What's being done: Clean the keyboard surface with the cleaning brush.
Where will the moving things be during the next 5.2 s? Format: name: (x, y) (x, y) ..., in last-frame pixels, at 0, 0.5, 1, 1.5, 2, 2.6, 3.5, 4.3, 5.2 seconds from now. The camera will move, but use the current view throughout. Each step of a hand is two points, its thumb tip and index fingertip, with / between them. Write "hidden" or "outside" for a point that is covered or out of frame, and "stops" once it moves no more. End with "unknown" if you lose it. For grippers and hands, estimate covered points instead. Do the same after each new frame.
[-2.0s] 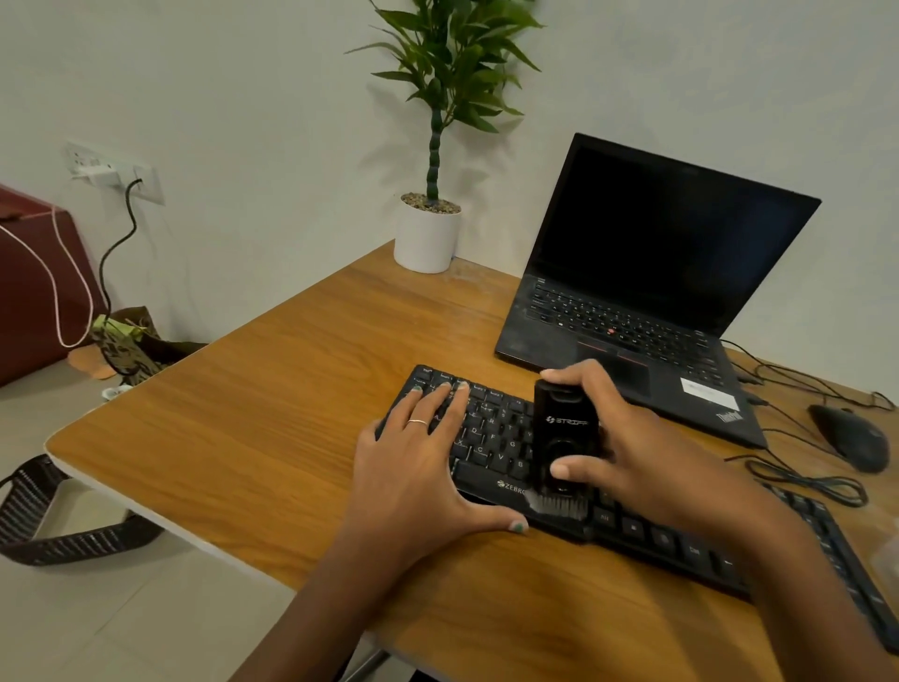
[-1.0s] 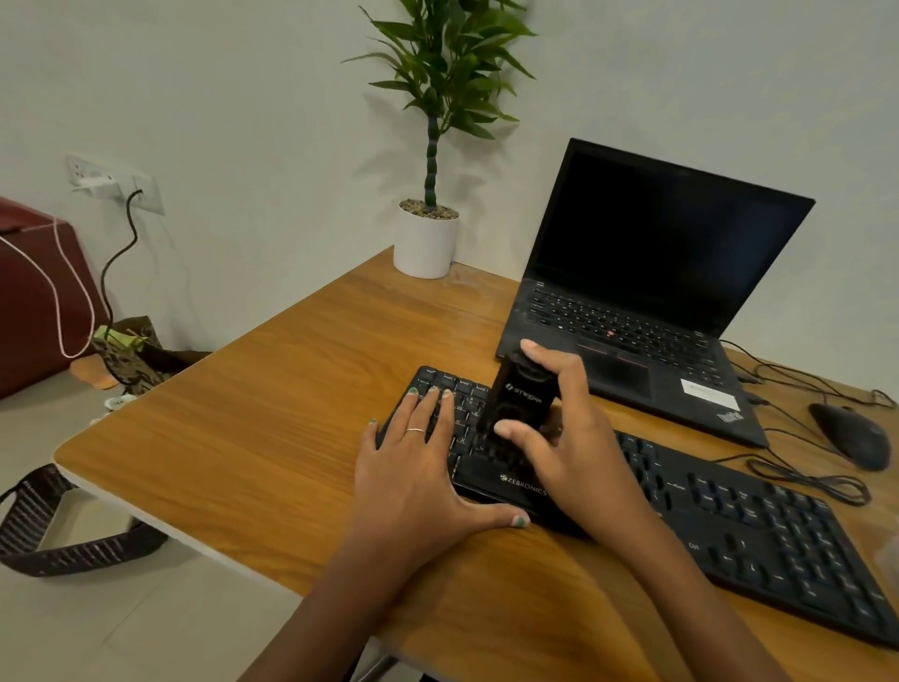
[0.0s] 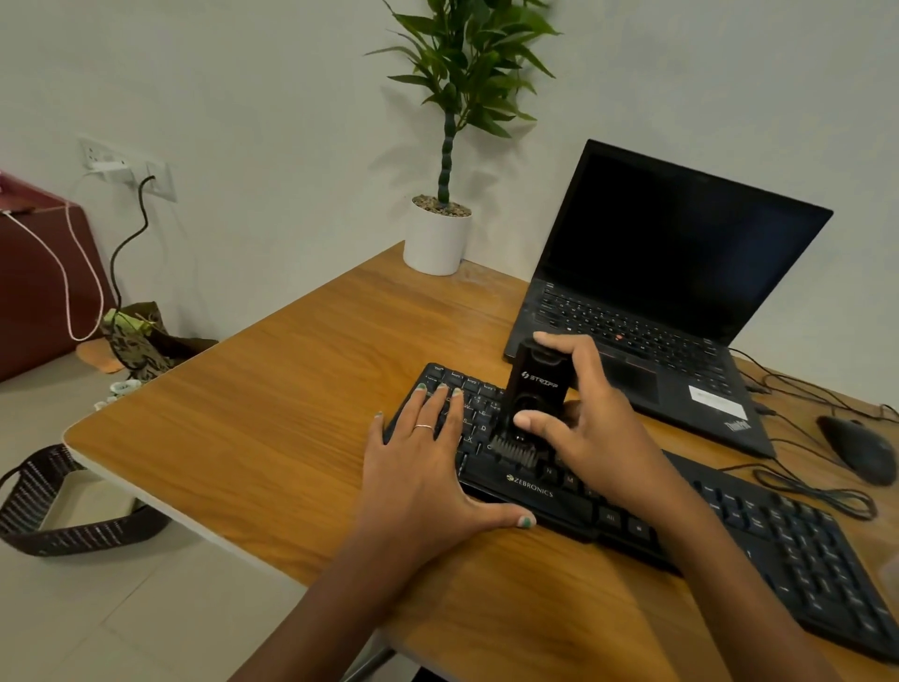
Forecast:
black keyboard cleaning brush: (534, 399) (527, 395) (544, 366) (531, 377) (536, 376) (533, 361) (533, 354) (520, 352) (517, 362)
right hand: (516, 415)/(535, 336) (511, 411)/(528, 335) (527, 382)/(542, 311) (520, 386)/(535, 315) (523, 383)/(538, 313) (521, 370)/(537, 300) (519, 359)/(547, 295) (504, 361)/(523, 296) (502, 372)/(518, 305)

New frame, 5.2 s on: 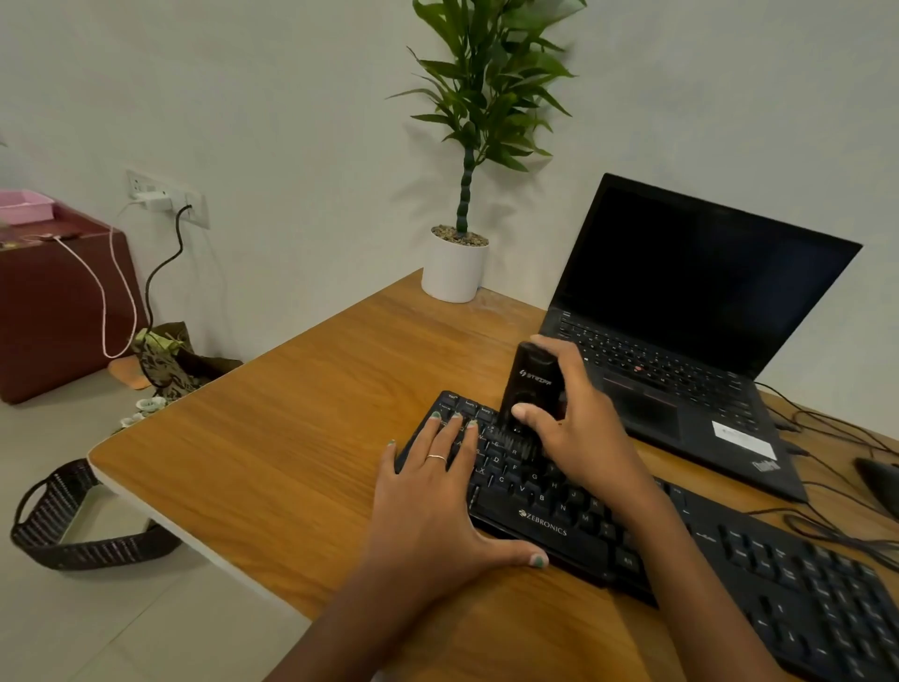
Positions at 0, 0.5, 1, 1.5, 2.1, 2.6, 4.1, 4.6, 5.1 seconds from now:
black keyboard cleaning brush: (531, 394) (525, 398) (521, 400) (519, 400) (511, 399) (505, 411) (494, 434) (489, 434) (514, 413)
left hand: (547, 550)/(474, 407) (547, 550)/(474, 407) (547, 549)/(472, 407) (547, 550)/(472, 407) (546, 550)/(469, 406) (534, 537)/(449, 398) (532, 537)/(446, 397) (530, 534)/(442, 391) (529, 513)/(436, 388)
right hand: (516, 404)/(533, 336) (510, 408)/(527, 343) (507, 409)/(526, 342) (503, 411)/(522, 341) (498, 406)/(518, 337) (492, 420)/(505, 345) (479, 447)/(489, 367) (476, 449)/(482, 371) (497, 429)/(510, 356)

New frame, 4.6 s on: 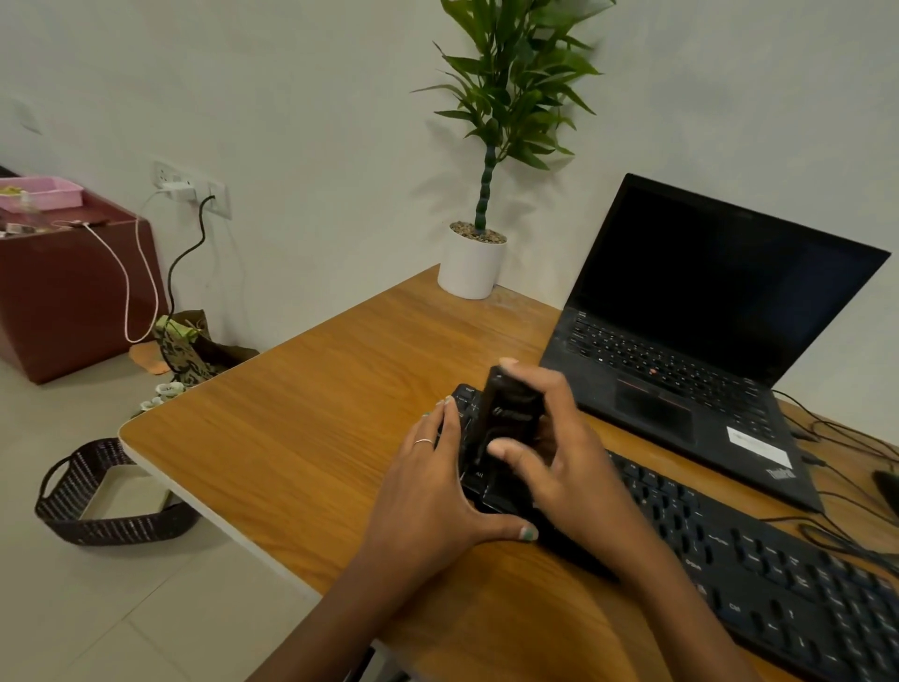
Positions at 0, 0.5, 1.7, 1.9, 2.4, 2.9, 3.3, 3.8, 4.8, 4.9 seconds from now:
black keyboard cleaning brush: (504, 427) (530, 408) (501, 412) (532, 390) (532, 386) (521, 384) (533, 376) (509, 361) (474, 356) (491, 356)
left hand: (540, 528)/(458, 384) (540, 507)/(452, 381) (533, 498)/(453, 383) stops
right hand: (490, 442)/(500, 365) (511, 423)/(527, 351) (490, 426)/(508, 355) (514, 398)/(544, 338) (518, 392)/(544, 331) (507, 393)/(526, 331) (521, 378)/(543, 319) (498, 366)/(523, 311) (462, 362)/(478, 305) (478, 361)/(496, 306)

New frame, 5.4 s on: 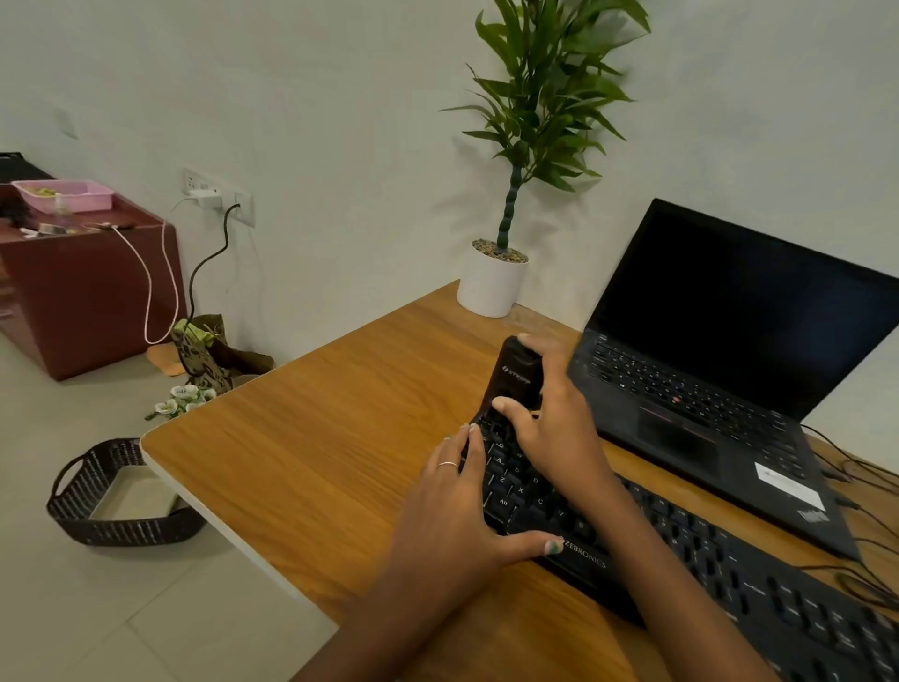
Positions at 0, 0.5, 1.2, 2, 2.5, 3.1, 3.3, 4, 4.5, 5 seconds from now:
black keyboard cleaning brush: (510, 388) (538, 394) (527, 426) (535, 413) (532, 405) (522, 388) (504, 390) (510, 382) (514, 388) (497, 405)
left hand: (562, 531)/(478, 404) (560, 531)/(477, 403) (560, 532)/(478, 407) (561, 539)/(468, 406) (559, 536)/(458, 400) (563, 533)/(437, 389) stops
right hand: (497, 394)/(520, 339) (525, 399)/(547, 342) (515, 433)/(524, 367) (519, 420)/(539, 355) (517, 410)/(538, 346) (509, 394)/(530, 333) (492, 401)/(509, 338) (495, 389)/(518, 328) (494, 394)/(520, 332) (481, 416)/(503, 347)

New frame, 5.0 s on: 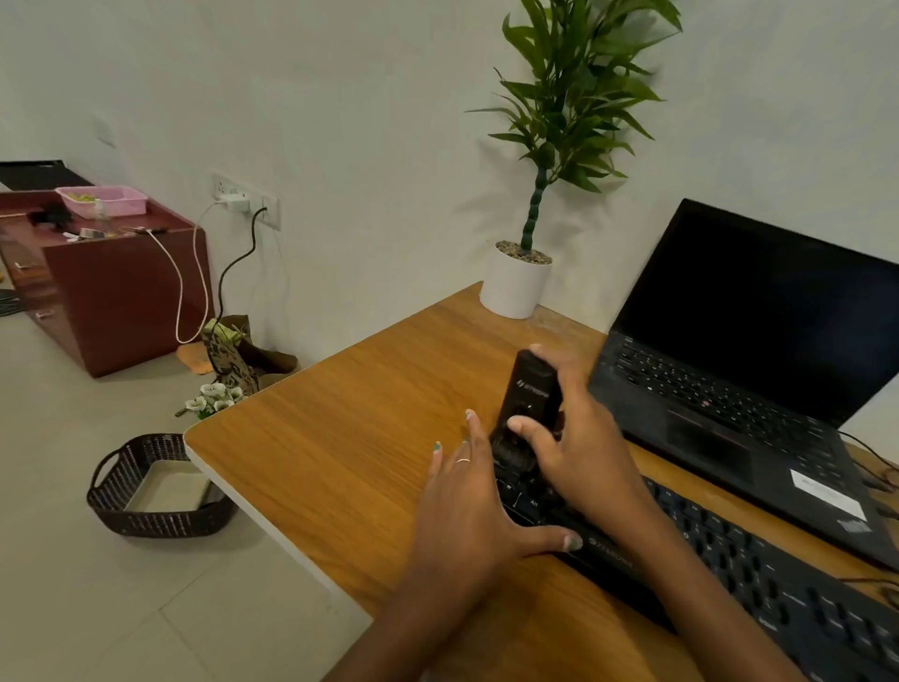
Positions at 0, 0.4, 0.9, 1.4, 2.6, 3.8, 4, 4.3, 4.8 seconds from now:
black keyboard cleaning brush: (527, 406) (548, 409) (527, 417) (546, 437) (505, 424) (520, 387) (529, 376) (534, 371) (558, 381)
left hand: (586, 526)/(466, 392) (554, 504)/(469, 387) (545, 503)/(471, 392) (546, 505)/(482, 395) (549, 504)/(448, 380) (552, 505)/(455, 382) stops
right hand: (511, 417)/(533, 348) (528, 420)/(558, 351) (508, 429)/(534, 355) (527, 450)/(538, 374) (491, 438)/(502, 360) (510, 398)/(518, 332) (514, 385)/(526, 322) (520, 377)/(534, 318) (540, 390)/(565, 331)

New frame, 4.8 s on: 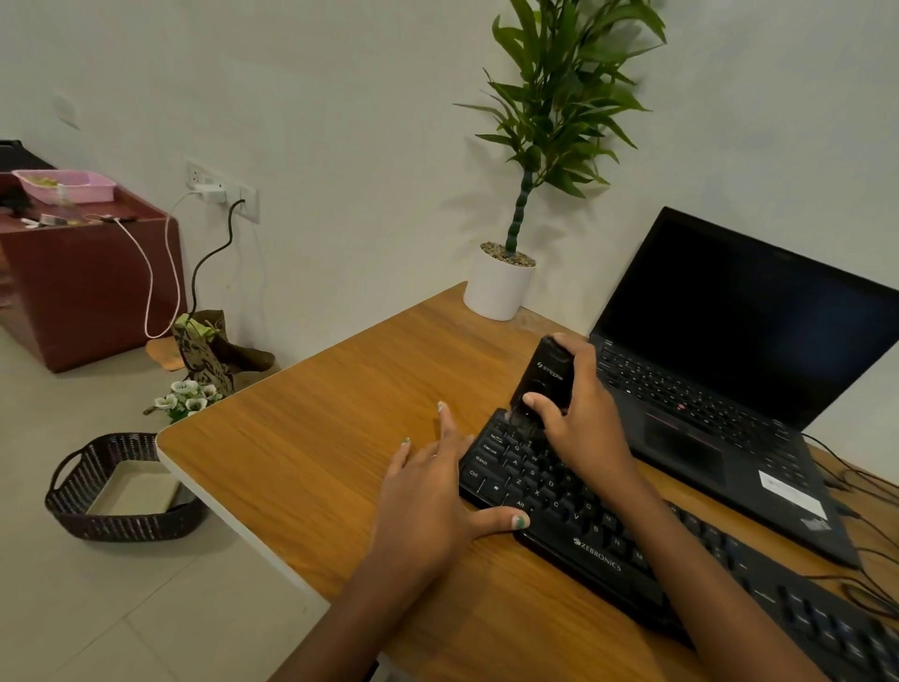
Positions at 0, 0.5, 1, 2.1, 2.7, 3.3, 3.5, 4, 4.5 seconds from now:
black keyboard cleaning brush: (542, 385) (528, 417) (528, 444) (558, 439) (564, 395) (621, 426) (569, 399) (714, 490) (658, 472)
left hand: (533, 507)/(445, 388) (532, 507)/(448, 390) (531, 506)/(464, 394) (528, 507)/(482, 415) stops
right hand: (525, 393)/(551, 335) (513, 432)/(532, 362) (514, 460)/(528, 382) (545, 450)/(568, 382) (550, 404)/(578, 346) (603, 436)/(627, 371) (556, 411)/(582, 351) (698, 506)/(721, 425) (644, 486)/(660, 412)

